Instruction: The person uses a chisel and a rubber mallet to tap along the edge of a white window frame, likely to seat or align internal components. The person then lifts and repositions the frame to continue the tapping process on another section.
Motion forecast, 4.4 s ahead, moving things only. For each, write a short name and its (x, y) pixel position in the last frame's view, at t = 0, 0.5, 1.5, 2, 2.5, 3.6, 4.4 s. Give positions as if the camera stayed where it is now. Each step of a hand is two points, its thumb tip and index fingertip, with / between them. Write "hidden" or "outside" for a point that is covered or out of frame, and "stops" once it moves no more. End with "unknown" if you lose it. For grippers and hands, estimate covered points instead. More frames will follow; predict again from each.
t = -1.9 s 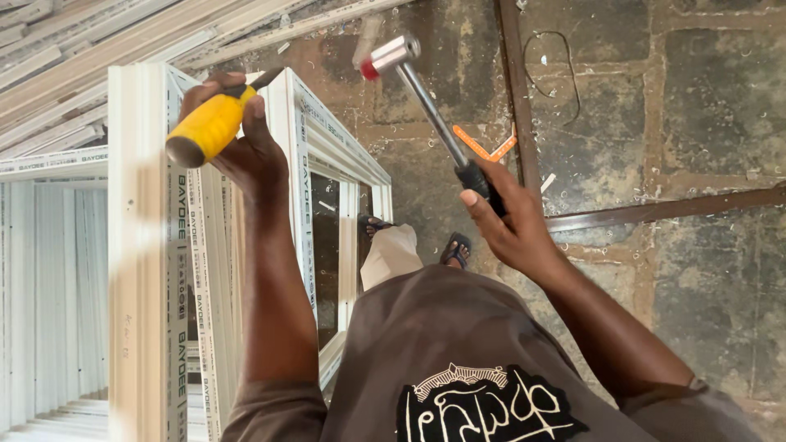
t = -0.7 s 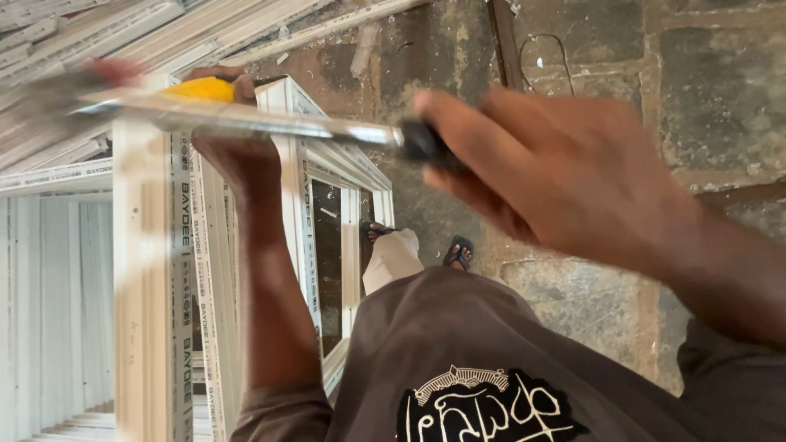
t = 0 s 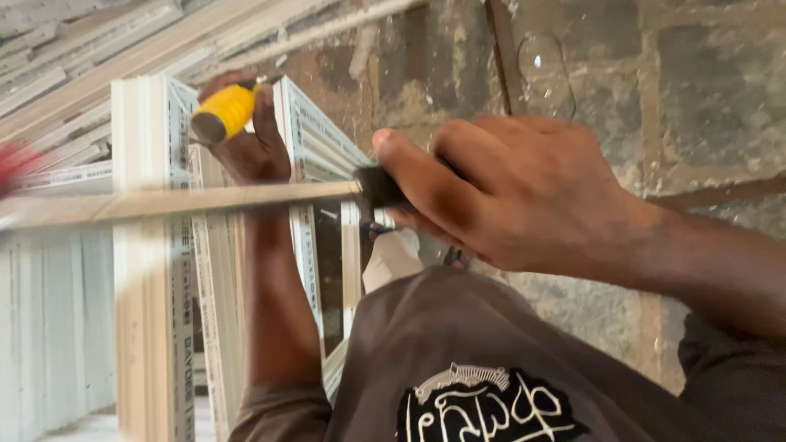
yellow-handled chisel: (236, 103) (232, 99) (222, 115) (220, 111) (233, 106) (185, 122) (240, 141)
red-tipped mallet with steel shaft: (233, 198) (280, 134) (278, 126) (382, 121) (281, 136) (411, 94) (422, 177)
left hand: (262, 87)/(250, 79) (259, 83)/(241, 78) (230, 102)/(211, 95) (246, 98)/(227, 88) (256, 98)/(233, 82) (206, 106)/(192, 94) (268, 125)/(239, 118)
right hand: (396, 204)/(390, 138) (416, 173)/(408, 122) (423, 190)/(424, 136) (448, 185)/(453, 144) (392, 179)/(386, 114) (453, 177)/(457, 142) (450, 239)/(452, 213)

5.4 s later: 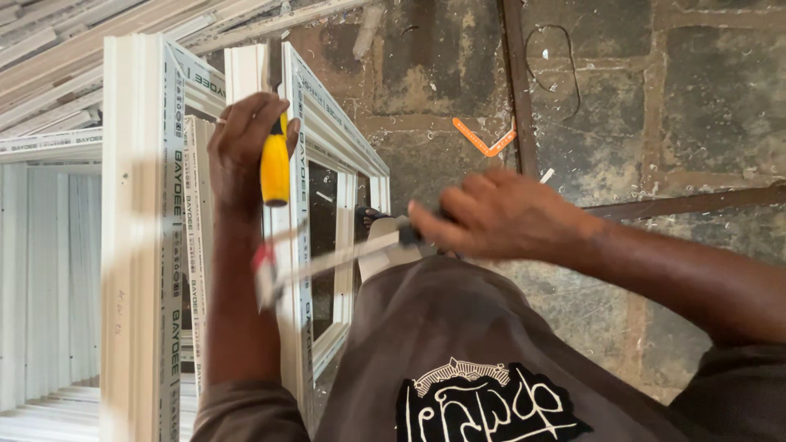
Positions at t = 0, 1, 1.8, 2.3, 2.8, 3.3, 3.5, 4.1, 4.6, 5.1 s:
yellow-handled chisel: (275, 133) (277, 149) (277, 153) (276, 153) (274, 146) (271, 144) (277, 144) (278, 141) (268, 136) (274, 151)
red-tipped mallet with steel shaft: (354, 253) (379, 378) (363, 307) (362, 299) (353, 271) (364, 386) (343, 248) (346, 240) (386, 403) (372, 273)
left hand: (293, 124)/(285, 106) (298, 128)/(288, 121) (296, 131)/(286, 125) (291, 136)/(286, 130) (292, 128)/(284, 120) (290, 126)/(286, 120) (295, 123)/(292, 118) (290, 125)/(285, 119) (291, 115)/(283, 106) (294, 133)/(287, 124)
right hand: (460, 220)/(417, 209) (444, 241)/(409, 261) (466, 238)/(420, 248) (468, 238)/(422, 243) (465, 225)/(419, 225) (446, 246)/(409, 265) (459, 224)/(419, 210) (465, 222)/(431, 208) (447, 264)/(425, 288) (479, 239)/(446, 227)

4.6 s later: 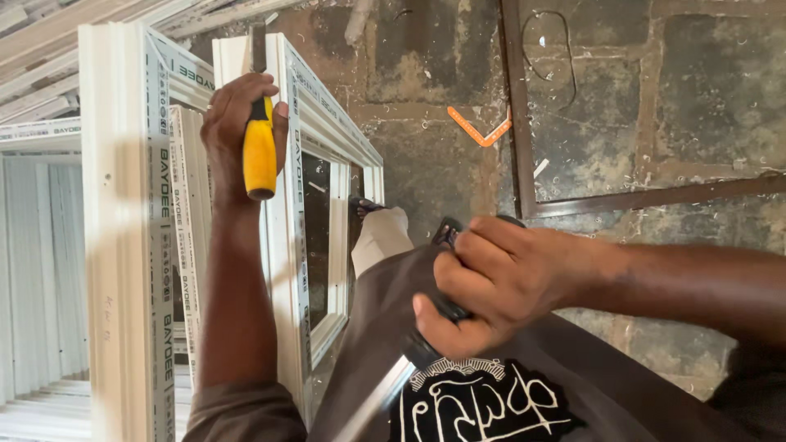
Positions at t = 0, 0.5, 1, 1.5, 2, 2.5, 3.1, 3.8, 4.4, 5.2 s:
yellow-handled chisel: (259, 120) (265, 137) (256, 134) (255, 134) (259, 118) (259, 124) (183, 126) (219, 108) (271, 93) (284, 100)
red-tipped mallet with steel shaft: (383, 393) (368, 262) (346, 239) (371, 376) (297, 297) (423, 204) (588, 316) (491, 147) (508, 100) outside
left hand: (283, 98)/(274, 89) (286, 118)/(279, 107) (281, 113)/(275, 107) (278, 114)/(272, 108) (282, 96)/(273, 87) (283, 97)/(269, 87) (205, 73)/(184, 71) (251, 87)/(232, 65) (277, 101)/(271, 69) (276, 106)/(267, 94)
right hand: (445, 253)/(423, 277) (476, 228)/(443, 215) (458, 204)/(425, 192) (415, 222)/(388, 239) (411, 202)/(374, 206) (453, 225)/(458, 188) (565, 333)/(586, 351) (484, 169)/(497, 166) (496, 115)/(500, 106) (417, 10)/(425, 0)

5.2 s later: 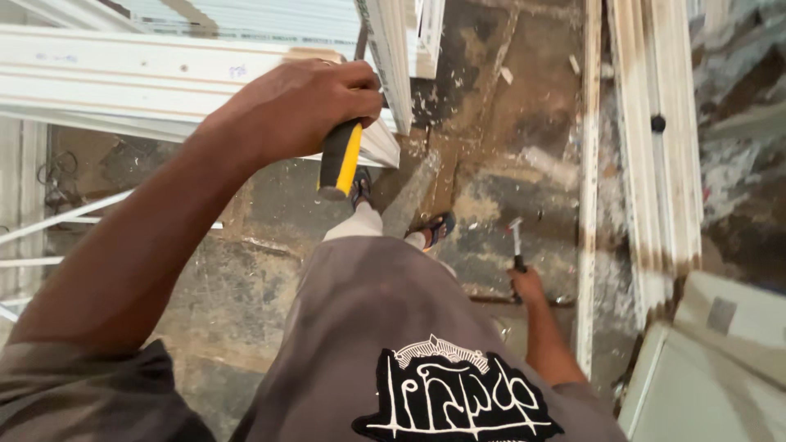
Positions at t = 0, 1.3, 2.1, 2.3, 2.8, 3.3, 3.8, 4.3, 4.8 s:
yellow-handled chisel: (346, 135) (153, 298) (173, 322) (179, 321) (132, 277) (63, 281) (46, 263) (47, 254) (62, 255)
red-tipped mallet with steel shaft: (517, 249) (229, 211) (155, 335) (162, 335) (116, 291) (50, 294) (31, 273) (33, 264) (46, 262)
white window frame: (154, 83) (154, 83) (154, 83) (55, 77) outside outside outside outside outside
left hand: (342, 125)/(354, 118) (163, 278)/(157, 265) (180, 315)/(179, 317) (190, 319)/(187, 321) (146, 270)/(143, 267) (72, 277)/(75, 275) (55, 259)/(57, 256) (57, 243)/(64, 240) (75, 247)/(82, 243)
right hand: (495, 254)/(502, 263) (232, 241)/(245, 209) (431, 127)/(430, 126) (403, 90)/(398, 78) (221, 122)/(237, 92) (31, 85)/(103, 109) outside/(54, 103) (81, 89)/(146, 79) (182, 118)/(218, 113)

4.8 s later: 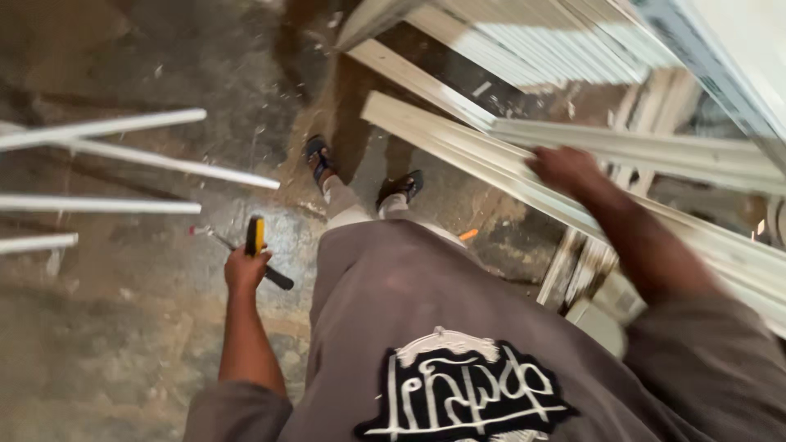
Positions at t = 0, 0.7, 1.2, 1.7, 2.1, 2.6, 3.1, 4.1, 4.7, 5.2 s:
yellow-handled chisel: (254, 242) (274, 211) (264, 221) (280, 215) (293, 209) (326, 270) (338, 303) (362, 251) (505, 236) (566, 244)
red-tipped mallet with steel shaft: (233, 249) (258, 214) (246, 226) (264, 175) (276, 202) (307, 277) (327, 317) (322, 255) (501, 214) (560, 198)
white window frame: (540, 184) (617, 198) (588, 189) (576, 225) (678, 285) (593, 246) (607, 227) (625, 205) (767, 263) (767, 263)
left hand: (281, 237)/(271, 227) (305, 212)/(297, 198) (290, 227)/(283, 213) (321, 185)/(308, 175) (322, 200)/(301, 197) (348, 262)/(332, 252) (359, 295)/(344, 289) (370, 243)/(365, 232) (485, 244)/(485, 236) (546, 263)/(567, 228)
right hand: (518, 160)/(526, 154) (456, 155)/(451, 125) (416, 146)/(429, 115) (310, 212)/(320, 169) (529, 284)/(529, 210) (606, 230)/(603, 215) (618, 159)/(609, 175) (568, 210)/(603, 152) (554, 279)/(582, 208) (648, 225)/(586, 165)

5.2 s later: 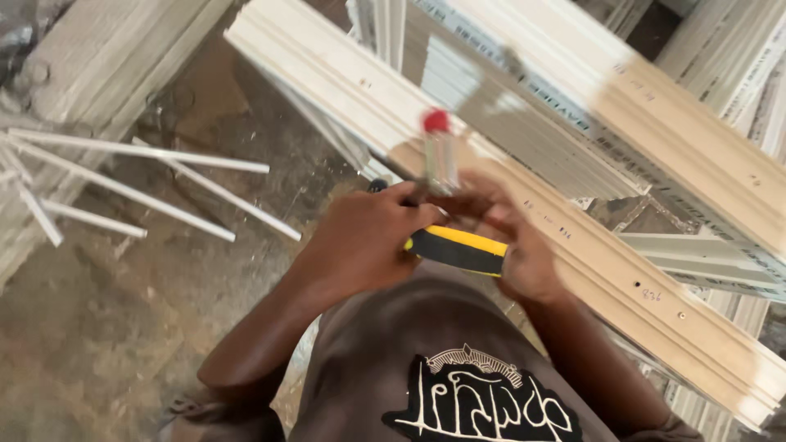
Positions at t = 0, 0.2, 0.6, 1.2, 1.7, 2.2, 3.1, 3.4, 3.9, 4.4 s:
yellow-handled chisel: (430, 242) (471, 215) (428, 88) (402, 19) (388, 25) (372, 31) (380, 47) (385, 50) (380, 49) (361, 52)
red-tipped mallet with steel shaft: (415, 182) (459, 140) (573, 102) (501, 141) (575, 90) (578, 95) (578, 103) (579, 102) (576, 102) (588, 197)
left hand: (406, 257)/(431, 224) (474, 235)/(506, 186) (453, 106)/(454, 51) (467, 43)/outside (392, 37)/outside (385, 35)/(378, 9) (385, 51)/(385, 25) (389, 58)/(390, 27) (390, 49)/(384, 27) (389, 30)/(367, 35)
right hand: (491, 216)/(459, 170) (442, 248)/(440, 216) (559, 200)/(520, 193) (520, 225)/(481, 217) (515, 181)/(522, 162) (520, 191)/(530, 166) (523, 195)/(533, 170) (525, 193)/(532, 169) (524, 192)/(533, 167) (503, 244)/(519, 215)

